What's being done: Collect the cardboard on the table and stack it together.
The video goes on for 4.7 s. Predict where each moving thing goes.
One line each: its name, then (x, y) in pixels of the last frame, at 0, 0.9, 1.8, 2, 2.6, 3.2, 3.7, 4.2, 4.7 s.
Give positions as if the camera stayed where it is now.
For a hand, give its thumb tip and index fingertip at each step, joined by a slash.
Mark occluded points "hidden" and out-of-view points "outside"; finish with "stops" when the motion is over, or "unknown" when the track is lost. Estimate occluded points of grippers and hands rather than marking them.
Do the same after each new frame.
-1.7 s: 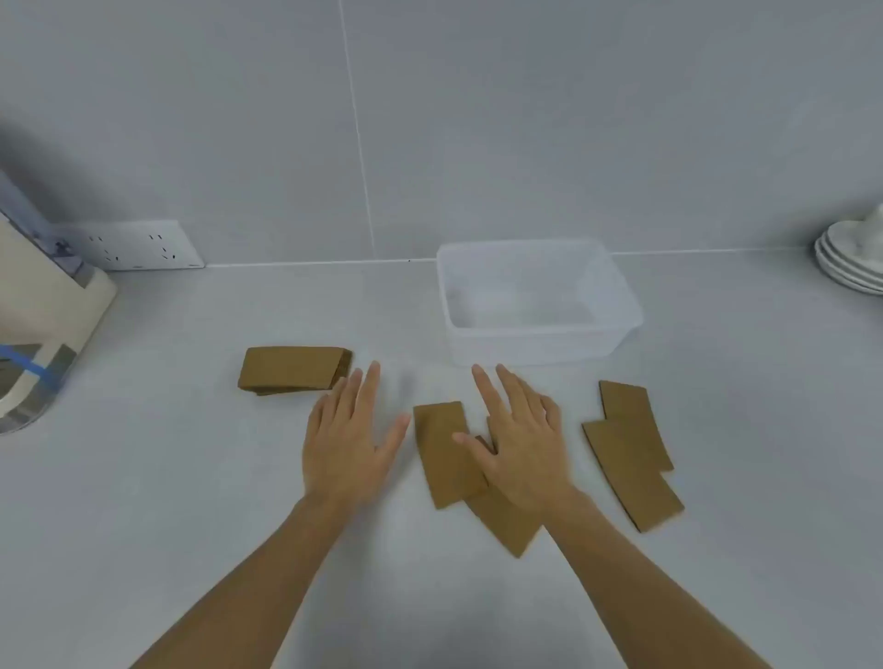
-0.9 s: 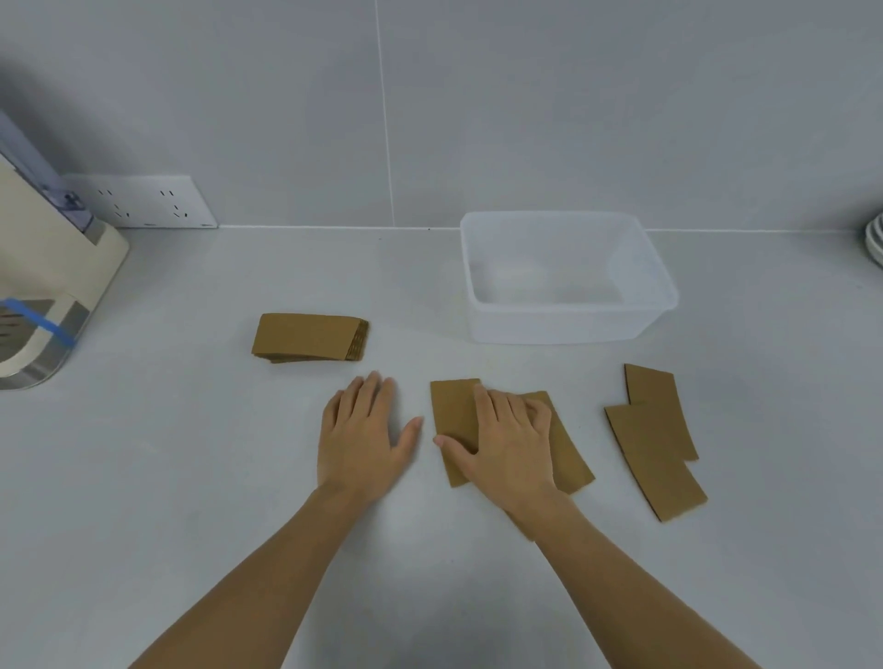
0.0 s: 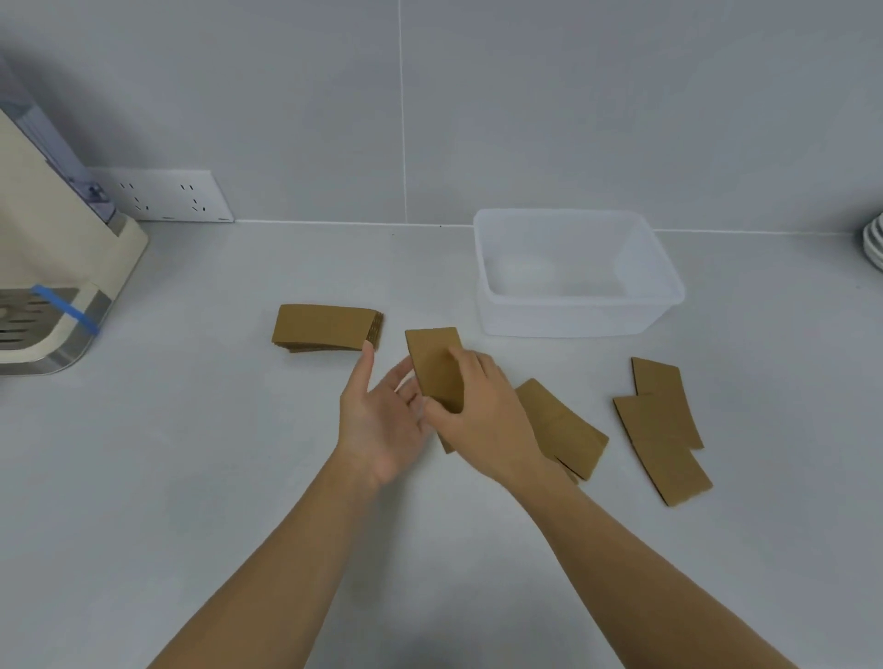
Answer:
brown cardboard sleeve: (437, 381) (442, 429) (456, 428) (469, 436) hidden hidden hidden hidden hidden
brown cardboard sleeve: (546, 447) (533, 468) (540, 411) (524, 412) (518, 456) (497, 455) (497, 444) hidden hidden
brown cardboard sleeve: (564, 428) (564, 428) (564, 428) (564, 428) (564, 428) (546, 426) (551, 418) (499, 410) (522, 439)
left hand: (380, 341)/(429, 356) (412, 369)/(460, 378) (424, 367)/(469, 375) (447, 371)/(502, 380) (482, 387)/(519, 396) (447, 386)/(480, 394) (450, 375)/(484, 386) (472, 363)/(517, 374) (512, 382)/(534, 394)
right hand: (424, 394)/(447, 341) (501, 403)/(524, 368) (506, 402)/(528, 379) (482, 407)/(505, 381) (478, 429)/(493, 396) (525, 444)/(560, 404) (541, 424)/(563, 401) (487, 418)/(507, 386) (530, 423)/(536, 405)

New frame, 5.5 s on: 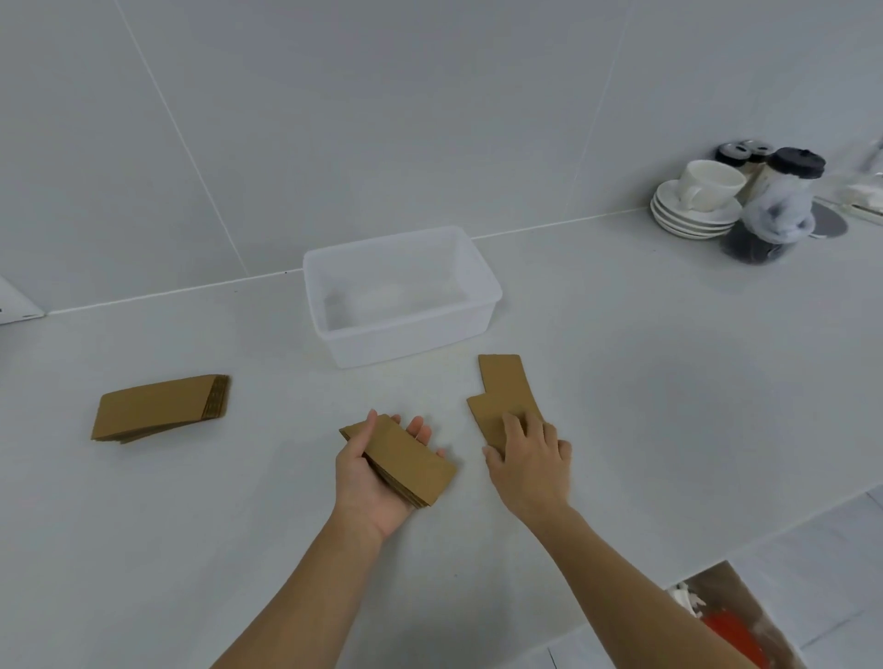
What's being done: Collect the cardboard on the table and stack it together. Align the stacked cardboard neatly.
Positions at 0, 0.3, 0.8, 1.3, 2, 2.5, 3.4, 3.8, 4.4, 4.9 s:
brown cardboard sleeve: (502, 430) (485, 414) (392, 445) (394, 462) (379, 470) (362, 450) hidden hidden hidden hidden
brown cardboard sleeve: (509, 389) (509, 389) (509, 389) (509, 389) (508, 391) (399, 393) (288, 454) (257, 469) (212, 488) (187, 409)
left hand: (387, 409)/(410, 414) (380, 405)/(408, 407) (380, 411)/(420, 412) (392, 423)/(407, 414) (367, 425)/(382, 419) (330, 400)/(366, 404) (256, 404)/(295, 406) (243, 407)/(274, 412) (231, 431)/(269, 426) (176, 442)/(180, 412)
right hand: (489, 439)/(506, 421) (471, 424)/(490, 408) (383, 464)/(397, 432) (384, 462)/(393, 438) (494, 404)/(528, 387) (396, 413)/(411, 386) (286, 469)/(294, 442) (267, 420)/(266, 410) (217, 440)/(203, 422) (216, 372)/(220, 353)

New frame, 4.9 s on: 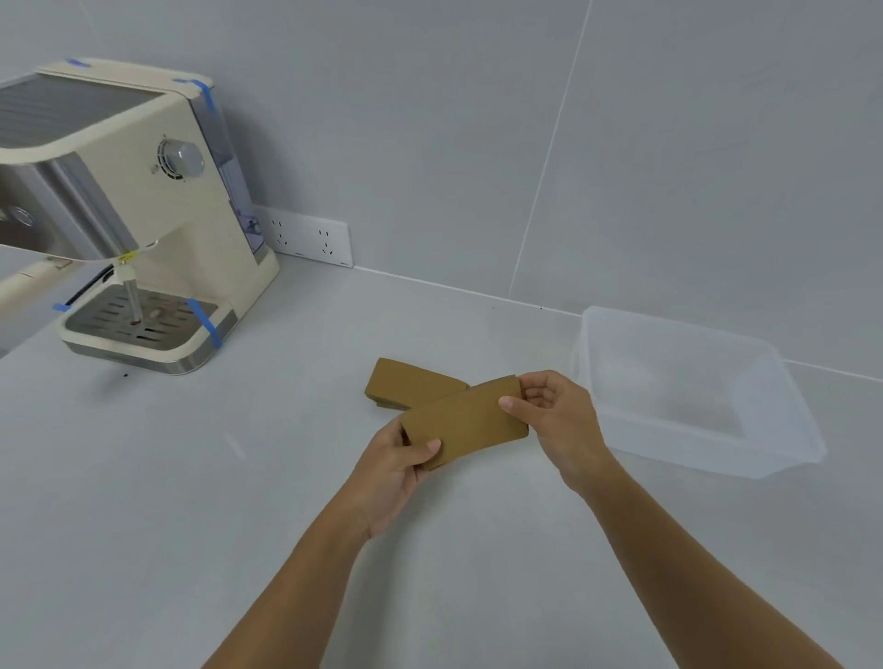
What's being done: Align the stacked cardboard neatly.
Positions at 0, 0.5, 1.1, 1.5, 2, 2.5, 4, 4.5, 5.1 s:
brown cardboard sleeve: (465, 421) (434, 389) (422, 376) hidden hidden hidden hidden hidden hidden
stack of brown cardboard sleeves: (414, 386) (417, 389) (421, 392) (420, 392) (429, 393) (435, 402) (445, 414) stops
left hand: (439, 442)/(445, 412) (405, 390)/(408, 385) (389, 369)/(379, 360) (404, 349)/(379, 364) (413, 394)/(407, 370) (409, 370)/(411, 366) (413, 378)/(422, 365) (412, 379)/(428, 381) (436, 447)/(417, 391)
right hand: (497, 397)/(510, 383) (473, 383)/(485, 387) (455, 376)/(470, 384) (452, 373)/(475, 384) (443, 390)/(450, 383) (453, 382)/(456, 381) (474, 377)/(474, 369) (473, 375)/(476, 364) (474, 379)/(474, 387)

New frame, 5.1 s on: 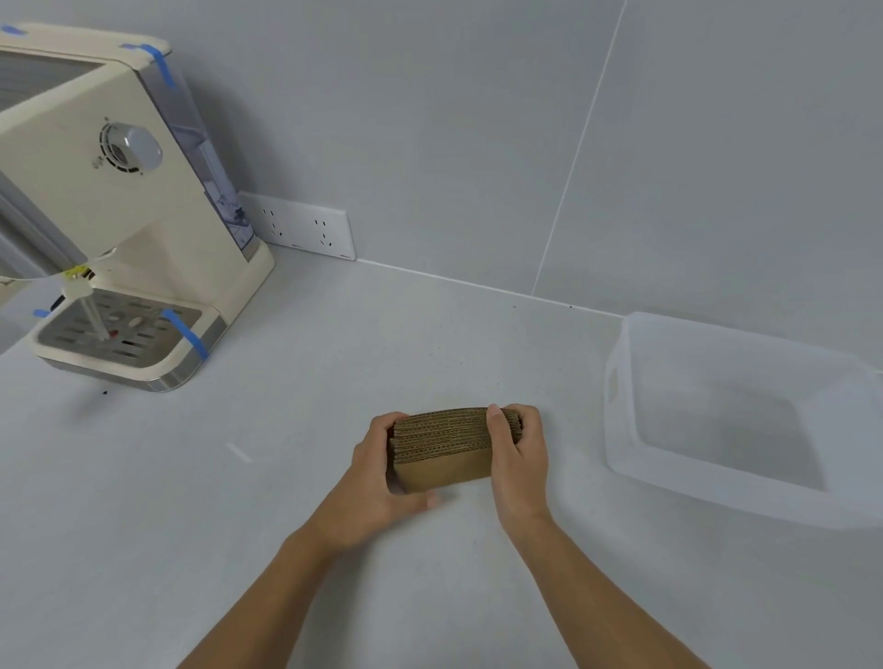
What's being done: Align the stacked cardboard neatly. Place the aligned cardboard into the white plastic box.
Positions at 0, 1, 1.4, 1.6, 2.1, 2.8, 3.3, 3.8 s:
stack of brown cardboard sleeves: (450, 448) (474, 418) (647, 332) (746, 326) (752, 381) (717, 383) stops
left hand: (443, 494)/(422, 421) (435, 447)/(423, 405) (591, 354)/(576, 304) (683, 339)/(671, 300) (709, 371)/(689, 377) (682, 374)/(672, 377) (687, 364)/(662, 367) (698, 361)/(656, 362)
right hand: (491, 404)/(490, 414) (519, 442)/(529, 393) (700, 372)/(734, 316) (802, 357)/(848, 310) (805, 396)/(796, 390) (768, 401)/(758, 409) (763, 392)/(799, 406) (761, 393)/(790, 404)

